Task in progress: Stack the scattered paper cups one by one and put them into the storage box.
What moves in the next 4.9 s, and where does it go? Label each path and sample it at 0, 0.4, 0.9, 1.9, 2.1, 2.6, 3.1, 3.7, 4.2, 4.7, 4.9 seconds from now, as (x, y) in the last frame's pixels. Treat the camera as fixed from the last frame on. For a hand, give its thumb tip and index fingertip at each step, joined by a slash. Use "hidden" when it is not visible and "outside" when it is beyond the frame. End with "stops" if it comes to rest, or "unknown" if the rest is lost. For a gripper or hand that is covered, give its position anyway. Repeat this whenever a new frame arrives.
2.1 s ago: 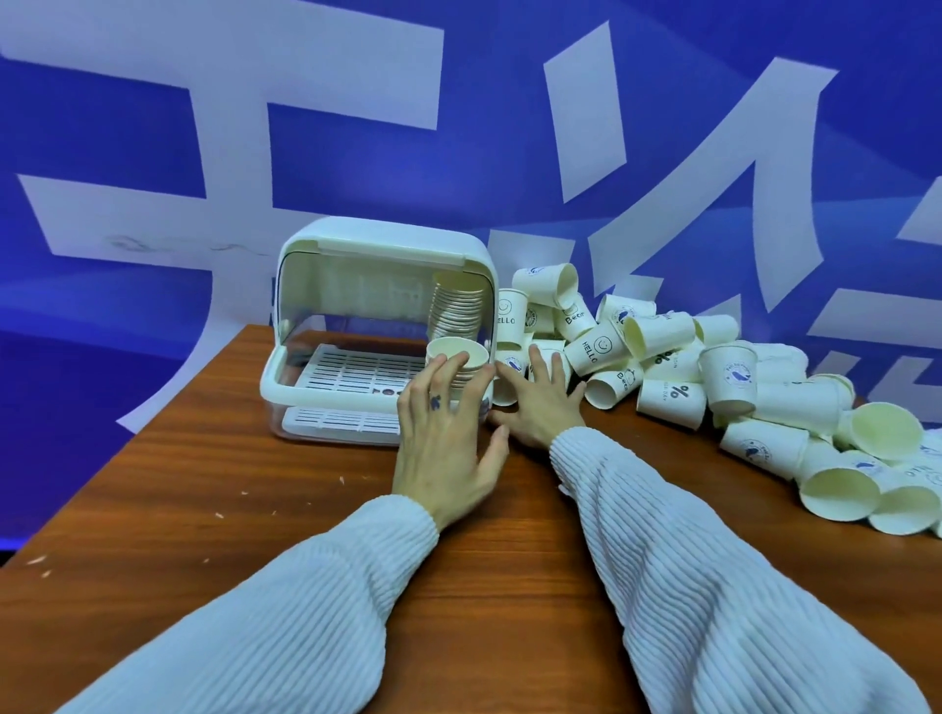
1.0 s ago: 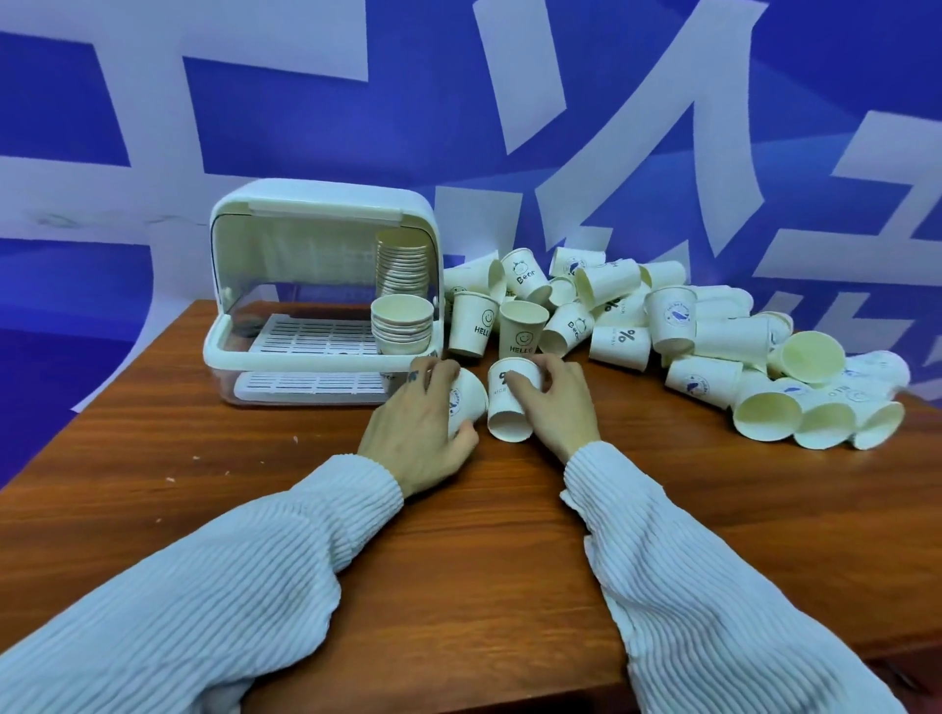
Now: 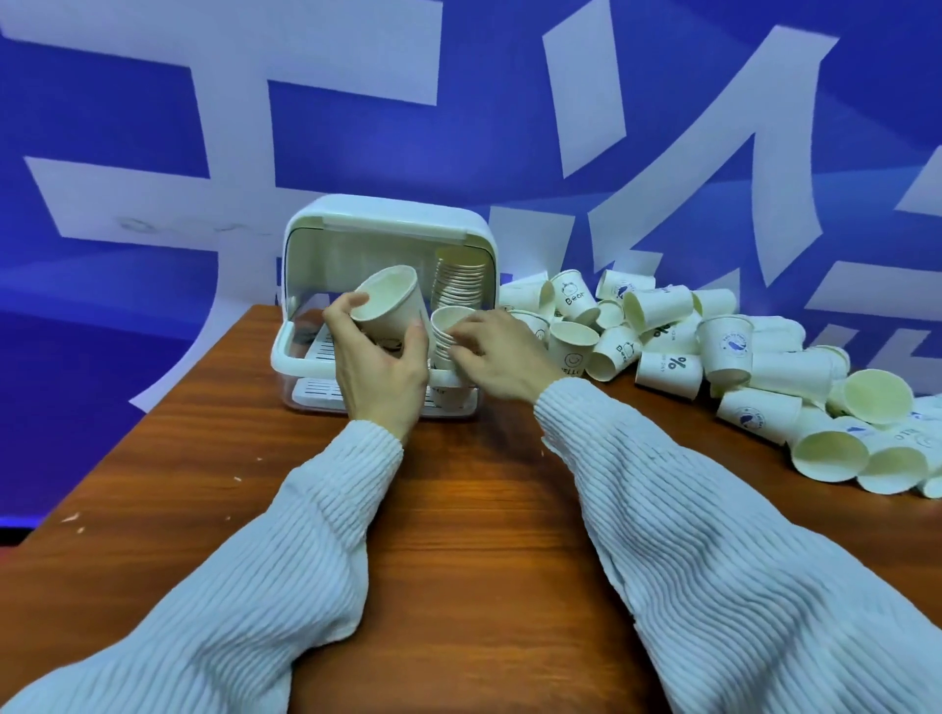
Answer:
white paper cup with blue logo: (391, 305) (456, 274) (467, 313) hidden hidden hidden hidden hidden hidden hidden hidden
white paper cup with HELLO smiley: (571, 347) (571, 347) (571, 347) (520, 386) (497, 374) (415, 333) (399, 310) (467, 300) hidden hidden hidden
white paper cup with HELLO smiley: (526, 344) (526, 344) (526, 344) (526, 344) (522, 332) (536, 282) (458, 316) hidden hidden hidden hidden
white paper cup: hidden hidden hidden hidden hidden (522, 345) (522, 345) (522, 345) (555, 364) (551, 384) (469, 314)
white paper cup with blue logo: hidden hidden hidden hidden hidden hidden hidden hidden hidden (577, 367) (534, 278)
left hand: (417, 318)/(367, 296) (468, 291)/(434, 236) (483, 311)/(452, 286) (523, 411)/(503, 326) (509, 397)/(471, 319) (432, 327)/(374, 293) (421, 306)/(363, 284) (481, 305)/(446, 278) (546, 419)/(550, 348) (541, 416)/(555, 340) (468, 345)/(439, 265)
right hand: (454, 346)/(448, 342) (522, 333)/(516, 316) (582, 372)/(576, 357) (562, 348)/(549, 332) (527, 346)/(531, 307) (569, 279)/(562, 270) (466, 319)/(452, 307) (539, 363)/(525, 327) (568, 355)/(569, 357) (602, 351)/(602, 356) (581, 268)/(578, 268)

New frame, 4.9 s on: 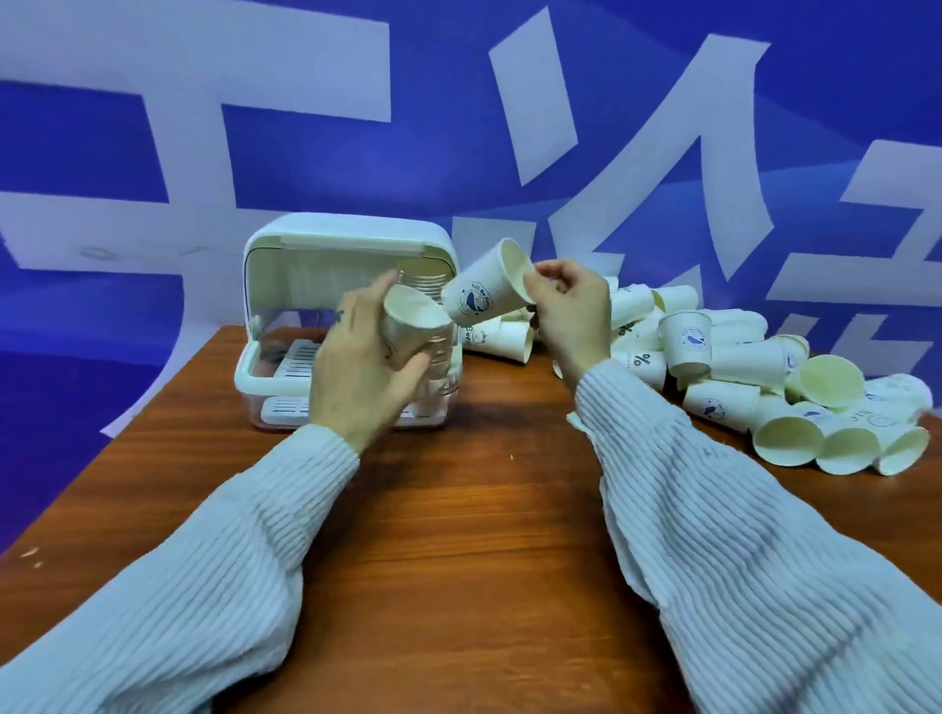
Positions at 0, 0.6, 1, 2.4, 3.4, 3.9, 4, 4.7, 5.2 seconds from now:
white paper cup: (414, 324) (375, 246) (433, 321) hidden hidden hidden hidden hidden hidden
white paper cup with blue logo: (487, 284) (423, 320) hidden hidden hidden hidden hidden hidden hidden
white paper cup with Beer cartoon: (784, 431) (784, 431) (784, 431) (650, 463) (380, 318) (356, 247) (391, 243) hidden hidden
white paper cup with blue logo: (838, 439) (838, 439) (838, 439) (829, 430) (449, 271) (417, 310) hidden hidden hidden
stack of nested paper cups: (431, 362) (431, 362) (431, 362) (431, 362) (431, 362) (431, 362) (431, 362) (360, 311) (370, 309)
left hand: (426, 353)/(390, 277) (407, 258)/(351, 204) (452, 312)/(417, 302) (664, 511)/(675, 403) (411, 324)/(341, 284) (385, 259)/(313, 217) (415, 254)/(358, 203) (383, 320)/(327, 274) (379, 302)/(339, 257)
right hand: (532, 272)/(530, 272) (445, 289)/(452, 298) (524, 327)/(521, 329) (812, 443)/(802, 443) (481, 280)/(465, 263) (454, 287)/(432, 274) (466, 286)/(448, 275) (476, 336)/(465, 329) (503, 363)/(492, 355)

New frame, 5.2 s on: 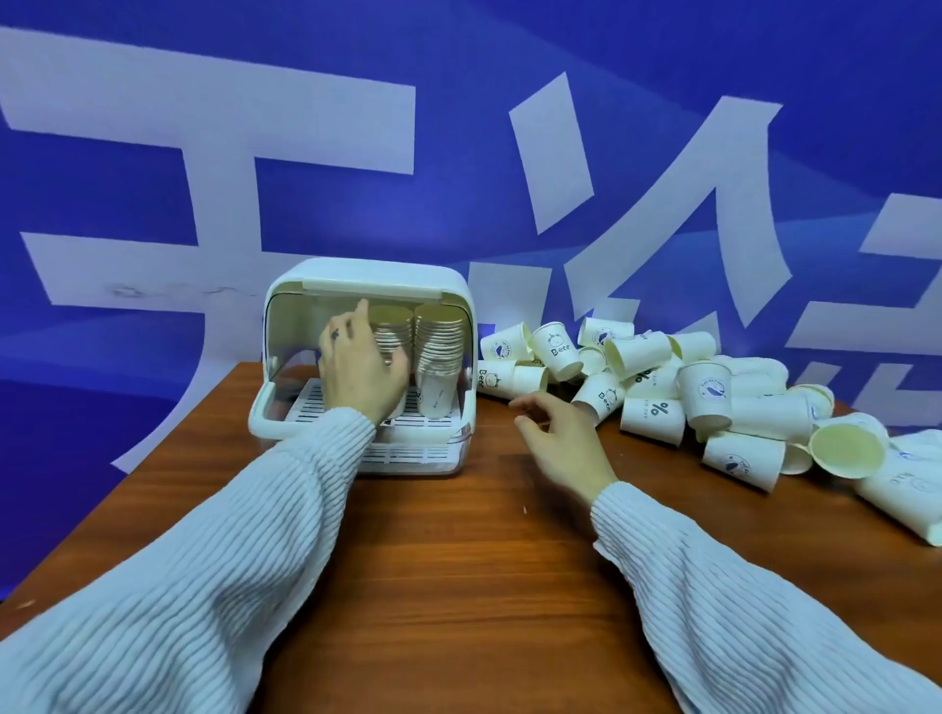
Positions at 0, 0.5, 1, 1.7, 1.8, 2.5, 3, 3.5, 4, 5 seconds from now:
white paper cup: hidden hidden hidden (614, 511) (615, 510) (366, 380) (407, 345) (445, 405) hidden hidden
white paper cup with blue logo: (743, 458) (743, 458) (743, 458) (715, 492) (709, 489) (437, 395) (438, 425) hidden hidden hidden
white paper cup with blue logo: (706, 395) (706, 395) (706, 395) (706, 395) (706, 395) (706, 395) (706, 395) (650, 444) (591, 495) (509, 448)
white paper cup with percent sign: (652, 418) (652, 418) (652, 418) (652, 418) (652, 418) (652, 418) (652, 418) (652, 418) (652, 418) (614, 405)
left hand: (396, 349)/(359, 305) (600, 503)/(599, 465) (606, 513)/(606, 472) (636, 537)/(617, 451) (636, 537)/(619, 450) (405, 386)/(328, 346) (436, 359)/(384, 316) (473, 398)/(446, 376) (583, 530)/(564, 435) (522, 455)/(485, 397)
right hand: (520, 415)/(509, 405) (669, 453)/(663, 434) (797, 443)/(809, 418) (726, 497)/(716, 487) (711, 510)/(699, 497) (459, 404)/(442, 390) (481, 387)/(468, 380) (654, 435)/(662, 406) (606, 462)/(606, 447) (630, 419)/(643, 396)

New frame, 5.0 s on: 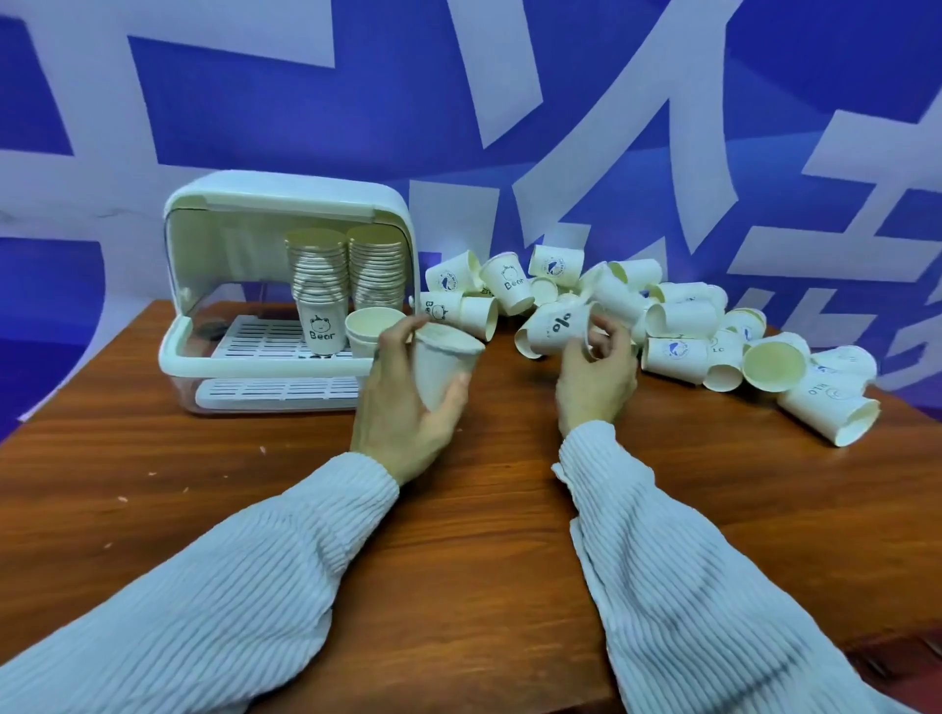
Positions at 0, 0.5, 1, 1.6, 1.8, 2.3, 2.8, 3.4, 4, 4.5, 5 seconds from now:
white paper cup with blue logo: (442, 365) (290, 301) (371, 286) hidden hidden hidden hidden hidden hidden hidden hidden
white paper cup with percent sign: (559, 327) (370, 318) hidden hidden hidden hidden hidden hidden hidden hidden hidden
white paper cup with HELLO smiley: hidden (625, 386) (625, 386) (625, 386) (625, 386) (845, 463) hidden hidden (312, 342) (268, 309) (372, 262)
white paper cup with HELLO smiley: (832, 412) (832, 412) (832, 412) (832, 412) (832, 412) (832, 412) (839, 406) (773, 415) (418, 284) (376, 318) hidden
left hand: (462, 377)/(422, 319) (317, 298)/(250, 273) (389, 292)/(345, 233) (410, 330)/(386, 317) (512, 377)/(503, 337) (618, 464)/(617, 407) (721, 477)/(708, 401) (695, 449)/(665, 389) (348, 330)/(288, 293) (325, 302)/(269, 270) (390, 263)/(354, 250)
right hand: (575, 340)/(587, 316) (384, 317)/(363, 302) (440, 339)/(434, 321) (558, 360)/(553, 346) (652, 390)/(648, 373) (752, 422)/(737, 408) (810, 426)/(809, 409) (807, 430)/(792, 418) (453, 295)/(446, 280) (375, 321)/(363, 292) (641, 376)/(634, 359)

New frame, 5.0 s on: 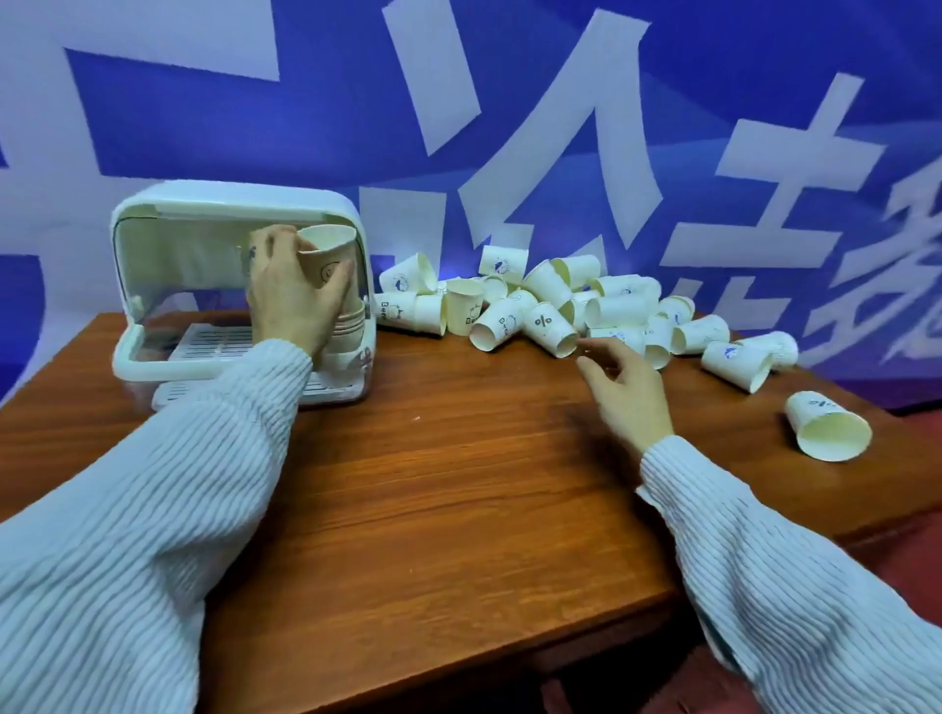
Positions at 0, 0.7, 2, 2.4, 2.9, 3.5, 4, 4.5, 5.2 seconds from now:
white paper cup with percent sign: (826, 425) (826, 425) (644, 432) (648, 432) (621, 399) (323, 284) (252, 270) (324, 301) hidden
white paper cup with blue logo: (736, 365) (736, 365) (736, 365) (736, 365) (676, 370) (397, 259) (319, 301) hidden hidden
left hand: (345, 264)/(310, 253) (529, 356)/(505, 334) (681, 463)/(666, 382) (685, 454)/(664, 378) (672, 428)/(627, 347) (349, 296)/(265, 234) (278, 276)/(203, 227) (349, 284)/(308, 280) (460, 409)/(470, 364)
right hand: (579, 356)/(573, 342) (710, 397)/(705, 384) (702, 379)/(687, 386) (712, 390)/(715, 379) (692, 406)/(681, 390) (428, 268)/(421, 250) (327, 311)/(305, 309) (435, 296)/(429, 285) (476, 322)/(503, 296)

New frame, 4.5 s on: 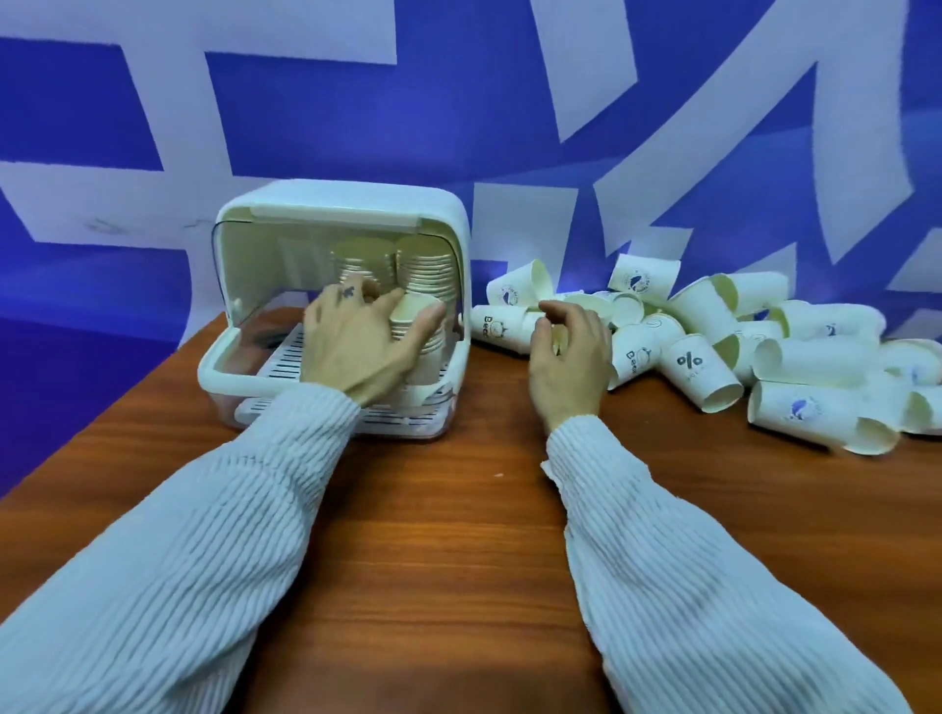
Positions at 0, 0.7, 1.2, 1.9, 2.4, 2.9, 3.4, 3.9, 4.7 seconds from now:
white paper cup with Beer cartoon: (518, 330) (518, 330) (549, 363) (527, 484) (497, 471) (290, 262) (296, 274) (283, 254) (389, 315)
white paper cup with percent sign: (701, 372) (701, 372) (701, 372) (680, 374) (665, 376) (463, 244) (415, 284) (389, 330) hidden
left hand: (436, 307)/(400, 293) (554, 486)/(577, 427) (531, 467)/(540, 407) (551, 491)/(553, 395) (538, 475)/(532, 381) (344, 252)/(269, 222) (346, 268)/(288, 254) (321, 247)/(261, 230) (398, 292)/(399, 282)
right hand: (545, 323)/(539, 307) (596, 355)/(637, 323) (543, 386)/(558, 366) (649, 375)/(683, 337) (644, 383)/(708, 369) (461, 250)/(501, 244) (396, 306)/(432, 320) (355, 357)/(394, 308) (469, 333)/(486, 289)

